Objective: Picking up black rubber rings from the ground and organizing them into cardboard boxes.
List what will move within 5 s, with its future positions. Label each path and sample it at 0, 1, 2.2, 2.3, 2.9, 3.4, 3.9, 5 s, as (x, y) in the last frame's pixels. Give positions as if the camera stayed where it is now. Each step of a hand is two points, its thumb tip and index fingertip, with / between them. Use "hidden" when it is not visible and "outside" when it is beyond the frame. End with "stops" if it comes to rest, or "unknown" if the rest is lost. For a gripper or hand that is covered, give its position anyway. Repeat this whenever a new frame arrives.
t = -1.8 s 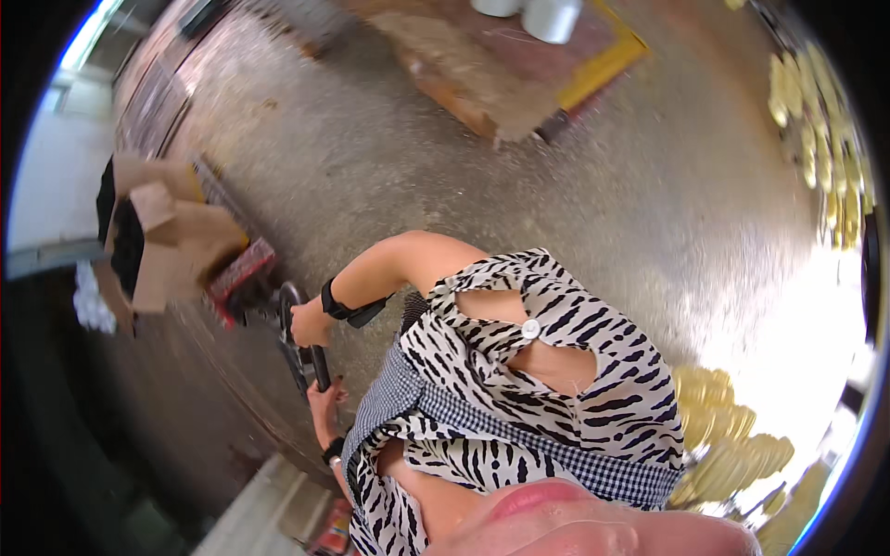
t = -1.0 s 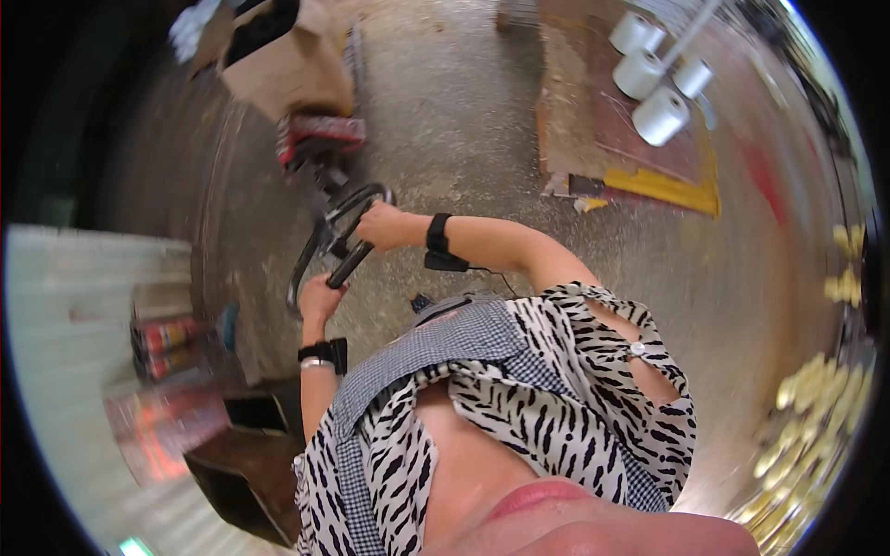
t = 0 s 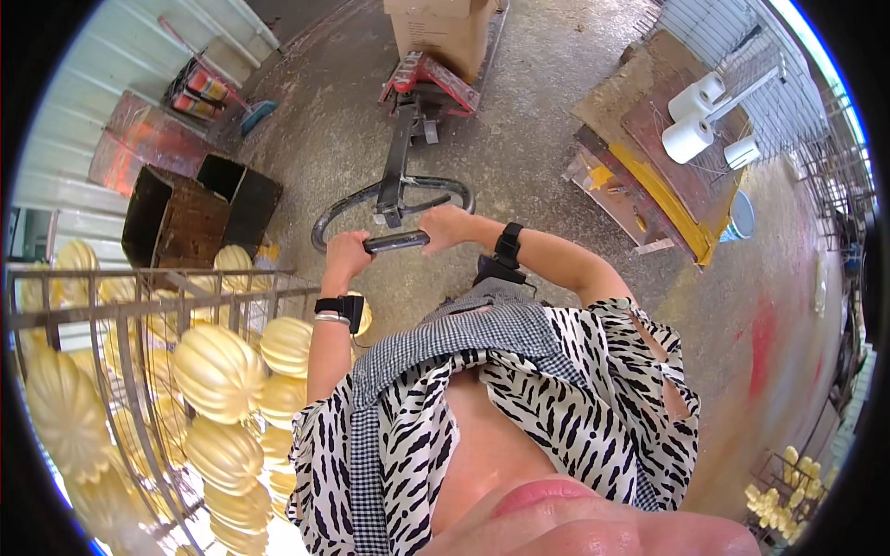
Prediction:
red pallet jack with black handle: (428, 86) (619, 182) (636, 233) (601, 221) (548, 209) (532, 193) (501, 174) (461, 294)
cardboard box of black rubber rings: (441, 28) (697, 179) (718, 266) (682, 260) (632, 246) (618, 204) (600, 181) (549, 362)
cardboard box of black rubber rings: hidden (770, 182) (780, 291) (749, 289) (705, 284) hidden hidden hidden
left hand: (372, 252)/(365, 248) (377, 173)/(315, 126) outside/(98, 492) (193, 464)/(84, 424) (213, 244)/(212, 235) (205, 230)/(209, 222) (191, 210)/(196, 206) (206, 255)/(211, 250)
right hand: (427, 254)/(433, 236) (476, 224)/(486, 232) (525, 195)/(524, 206) (487, 189)/(487, 200) (459, 190)/(461, 204) (431, 199)/(435, 216) (401, 214)/(408, 232) (465, 307)/(465, 323)

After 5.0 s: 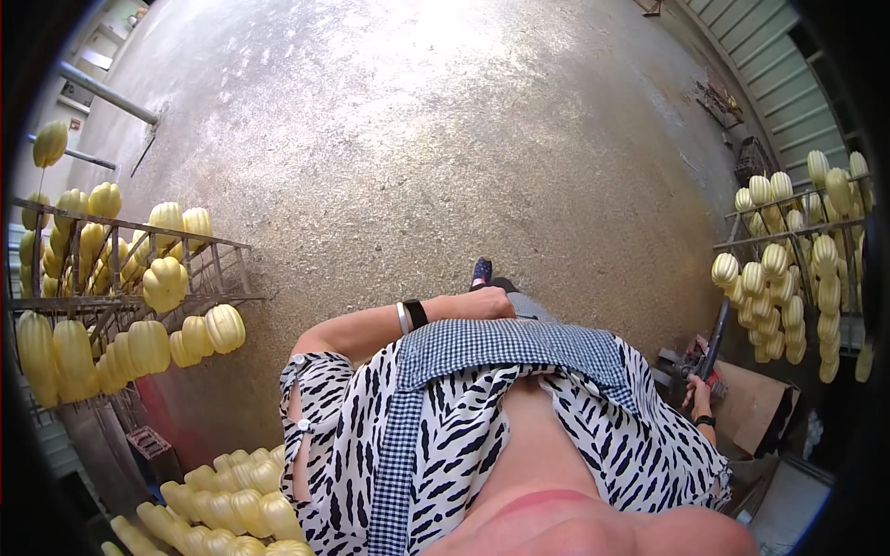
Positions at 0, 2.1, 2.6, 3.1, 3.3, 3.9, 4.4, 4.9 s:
red pallet jack with black handle: (691, 367) (680, 339) (674, 246) (614, 164) (586, 122) (541, 101) (483, 79) (478, 50)
cardboard box of black rubber rings: (752, 407) hidden (735, 261) (679, 177) (632, 128) (603, 71) (554, 41) (535, 17)
cardboard box of black rubber rings: hidden hidden (762, 229) hidden hidden hidden (620, 1) (586, 0)
left hand: (513, 331)/(508, 324) (321, 211)/(330, 206) (306, 166)/(306, 169) (360, 94)/(363, 95) (389, 90)/(395, 87) (377, 118)/(391, 117) (324, 89)/(338, 83) (326, 67)/(334, 62)
right hand: (694, 377)/(693, 389) (669, 335)/(670, 343) (618, 263)/(623, 277) (533, 192)/(550, 206) (497, 165)/(515, 173) (381, 132)/(400, 131) (348, 129)/(357, 122) (377, 162)/(403, 157)

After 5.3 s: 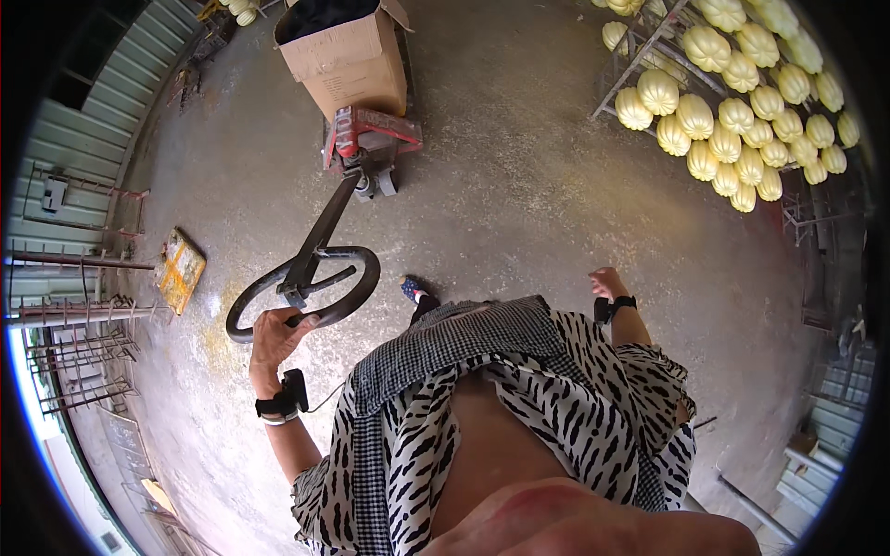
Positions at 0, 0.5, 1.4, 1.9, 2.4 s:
red pallet jack with black handle: (366, 136) (368, 170) (371, 232) (377, 227) (370, 260)
cardboard box of black rubber rings: (345, 58) (348, 76) (353, 143) (345, 116) (345, 116)
cardboard box of black rubber rings: outside outside (344, 40) (357, 14) (357, 14)
left hand: (317, 323)/(295, 325) (242, 357)/(237, 373) (267, 392)/(234, 385) (213, 259)/(189, 261) (266, 259)/(249, 265)
right hand: (586, 274)/(589, 278) (583, 301)/(586, 306) (575, 261)/(577, 263) (603, 254)/(603, 257) (613, 206)/(613, 209)

